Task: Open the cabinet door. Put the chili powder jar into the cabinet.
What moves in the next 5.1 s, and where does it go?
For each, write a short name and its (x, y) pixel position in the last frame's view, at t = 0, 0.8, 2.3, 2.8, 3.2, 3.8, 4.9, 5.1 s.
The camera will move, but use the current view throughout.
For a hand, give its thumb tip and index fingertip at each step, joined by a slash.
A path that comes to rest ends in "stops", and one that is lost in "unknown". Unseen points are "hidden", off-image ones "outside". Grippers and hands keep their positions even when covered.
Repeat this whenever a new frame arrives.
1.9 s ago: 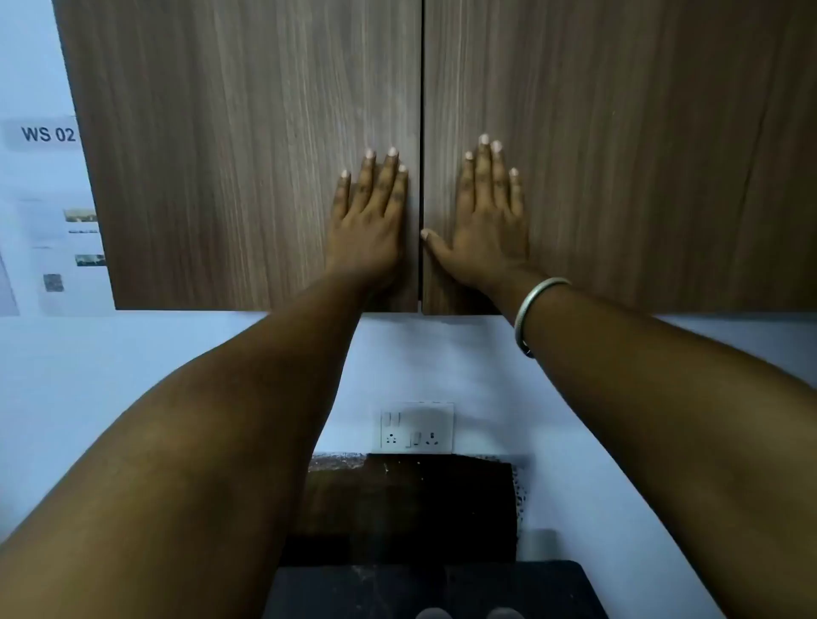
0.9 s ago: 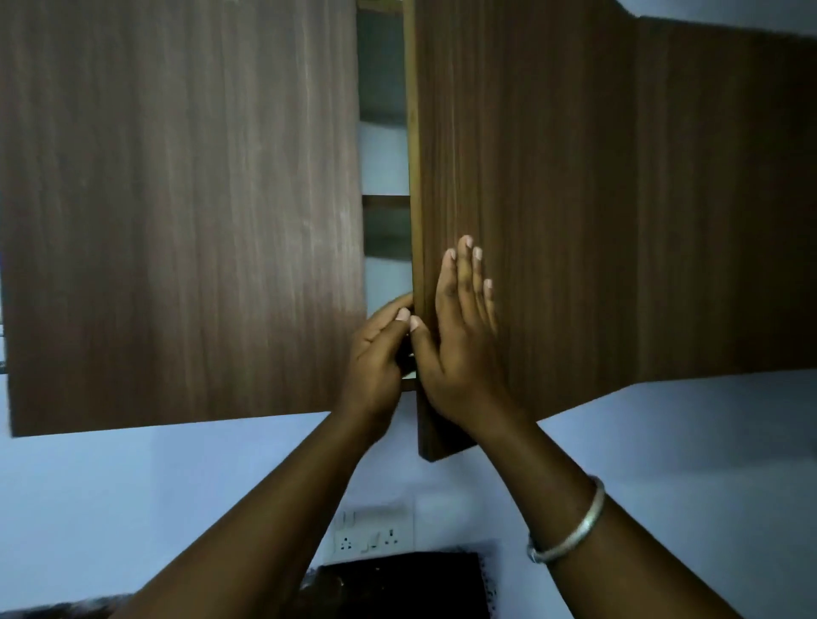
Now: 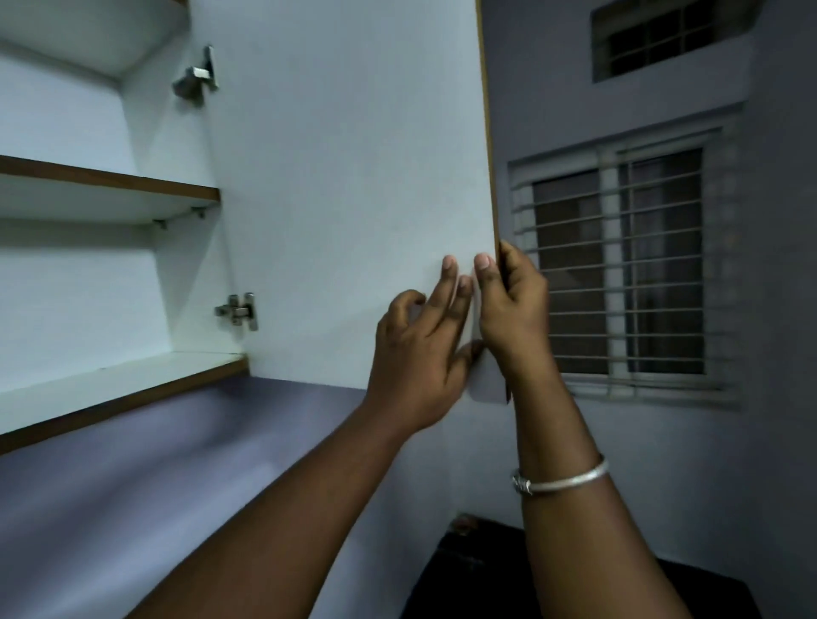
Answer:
wooden cabinet door: (357, 166) (296, 210) hidden hidden hidden hidden hidden hidden
left hand: (473, 337)/(460, 275) (113, 330)/(111, 238) unknown
right hand: (484, 258)/(477, 246) (130, 255)/(115, 269) unknown

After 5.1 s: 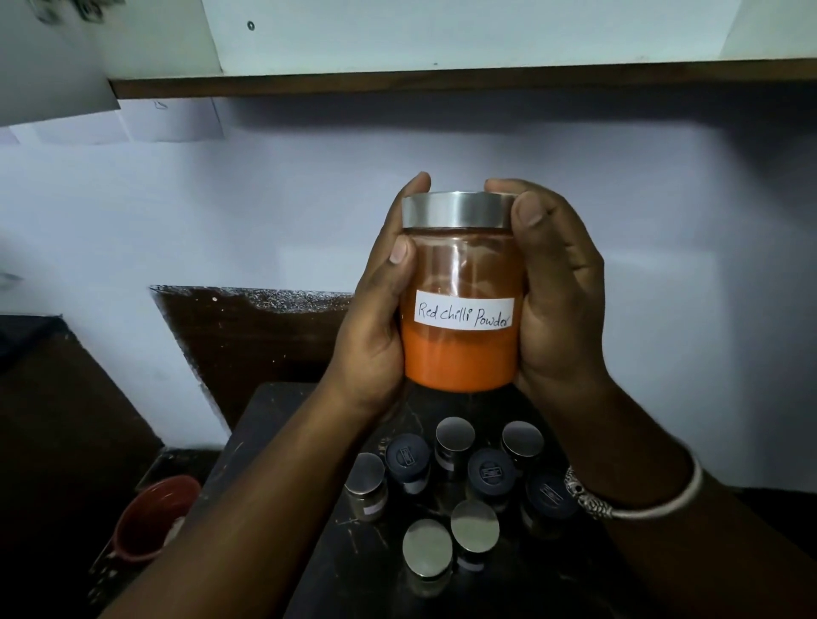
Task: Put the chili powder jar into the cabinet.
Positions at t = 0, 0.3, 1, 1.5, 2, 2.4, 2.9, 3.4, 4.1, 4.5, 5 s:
red chilli powder jar: (461, 294) (460, 289) (458, 288) (450, 284) (434, 245) (372, 78) outside (257, 23) (216, 28) (222, 34) (222, 34)
left hand: (426, 232)/(424, 190) (424, 226)/(427, 186) (429, 227)/(427, 192) (422, 218)/(426, 170) (400, 174)/(401, 127) outside outside (214, 49)/(224, 72) (212, 38)/(222, 56) (202, 36)/(215, 50) (354, 395)/(368, 375)
right hand: (522, 204)/(495, 194) (517, 197)/(492, 189) (515, 206)/(486, 199) (516, 192)/(487, 178) (501, 146)/(468, 130) outside outside (225, 13)/outside (193, 27)/(216, 2) (222, 56)/(238, 80) (364, 409)/(363, 388)

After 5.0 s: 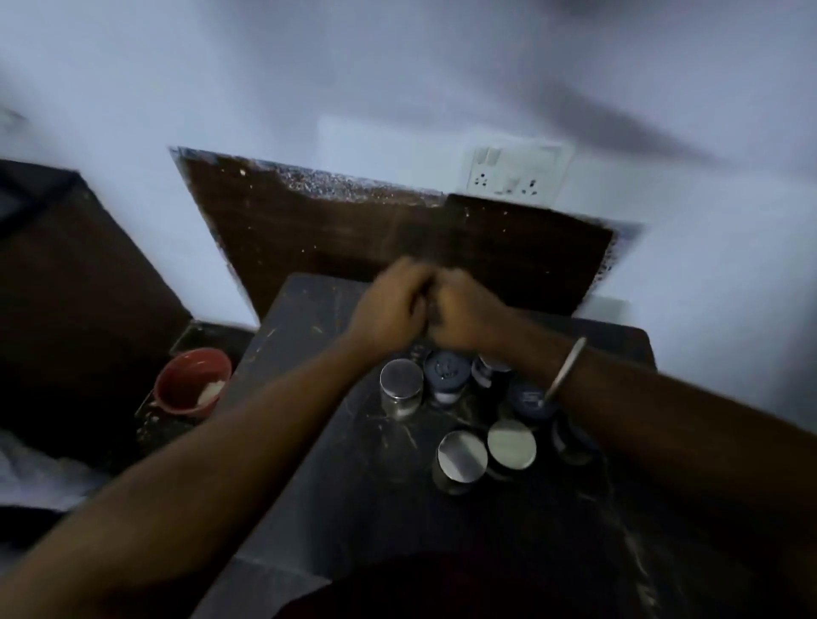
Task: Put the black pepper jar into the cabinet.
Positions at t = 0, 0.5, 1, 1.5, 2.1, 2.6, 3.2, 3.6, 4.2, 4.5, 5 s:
black pepper jar with grey lid: (447, 378) (446, 386) (500, 296) (578, 231) (581, 223) (607, 71) outside outside outside outside outside
left hand: (414, 304)/(431, 284) (397, 375)/(409, 357) (459, 246)/(475, 225) (504, 149)/(552, 153) (521, 121)/(555, 127) outside outside outside outside outside (454, 5)/outside
right hand: (421, 319)/(418, 296) (450, 398)/(435, 345) (482, 230)/(485, 213) (692, 142)/(646, 109) (721, 126)/(674, 73) outside outside outside outside outside (483, 57)/(470, 61)

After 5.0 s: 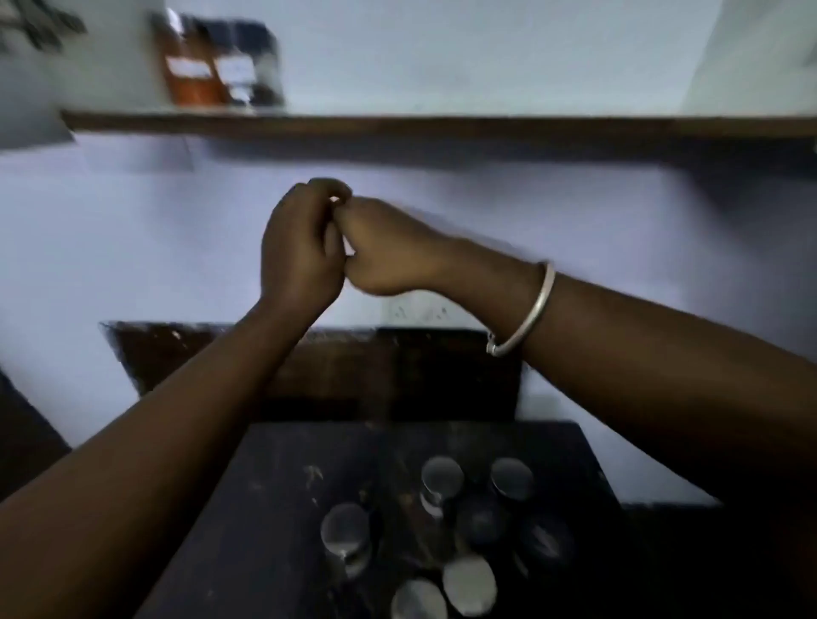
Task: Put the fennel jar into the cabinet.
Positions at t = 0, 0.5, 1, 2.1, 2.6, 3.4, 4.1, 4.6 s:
fennel jar with steel lid: hidden outside (406, 562) (461, 463) (462, 444) (398, 240) (306, 56) (296, 63)
left hand: (326, 231)/(340, 200) (409, 616)/(425, 572) (390, 488)/(398, 457) (385, 336)/(472, 367) (387, 329)/(468, 352) (326, 120)/(419, 173) (260, 70)/(270, 86) (269, 88)/(267, 99)
right hand: (351, 261)/(342, 265) outside/(406, 591) (405, 563)/(381, 493) (483, 358)/(457, 341) (481, 345)/(456, 336) (377, 152)/(380, 142) (282, 29)/(303, 12) (271, 37)/(292, 18)

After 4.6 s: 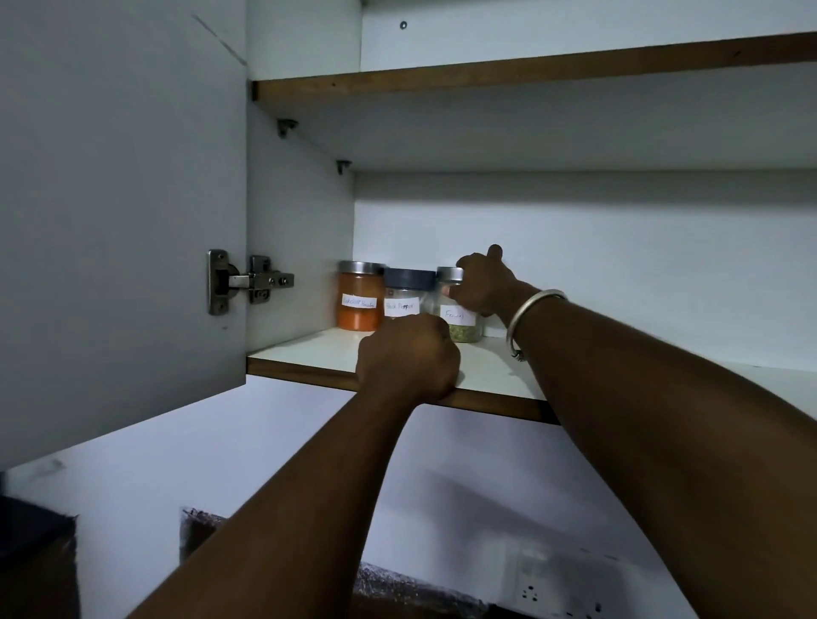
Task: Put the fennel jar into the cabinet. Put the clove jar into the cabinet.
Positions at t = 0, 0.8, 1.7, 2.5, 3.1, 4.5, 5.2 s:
clove jar with steel lid: hidden hidden outside hidden hidden hidden (557, 320)
left hand: (446, 345)/(439, 352) (559, 378)/(559, 377) outside unknown
right hand: (443, 285)/(462, 269) (536, 339)/(488, 399) unknown

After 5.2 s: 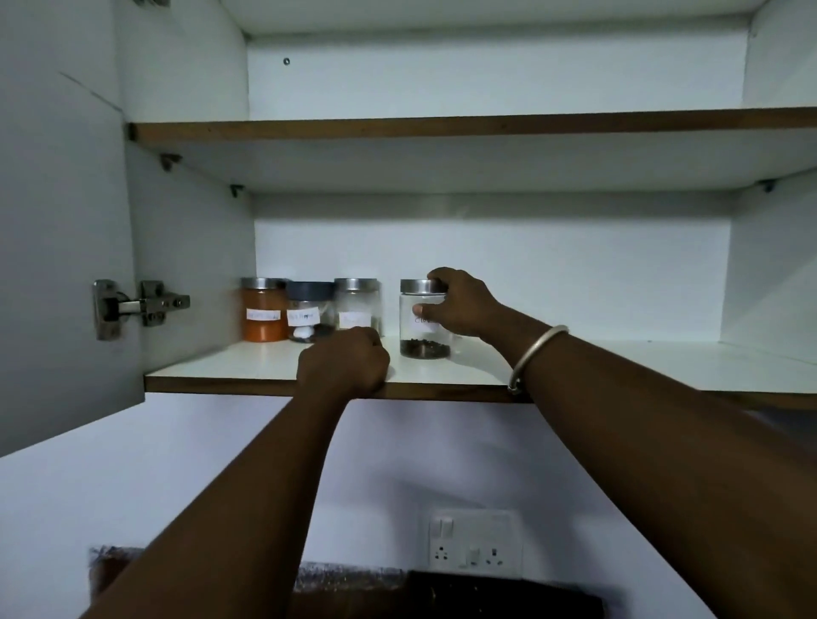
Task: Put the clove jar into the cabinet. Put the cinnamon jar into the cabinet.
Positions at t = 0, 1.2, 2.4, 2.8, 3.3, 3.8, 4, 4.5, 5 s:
clove jar with steel lid: (425, 319) (407, 319) hidden hidden hidden hidden hidden hidden hidden
left hand: (376, 347)/(372, 353) (380, 352)/(393, 357) outside outside outside outside outside outside outside
right hand: (414, 310)/(430, 294) (415, 373)/(425, 401) outside outside outside outside outside outside outside

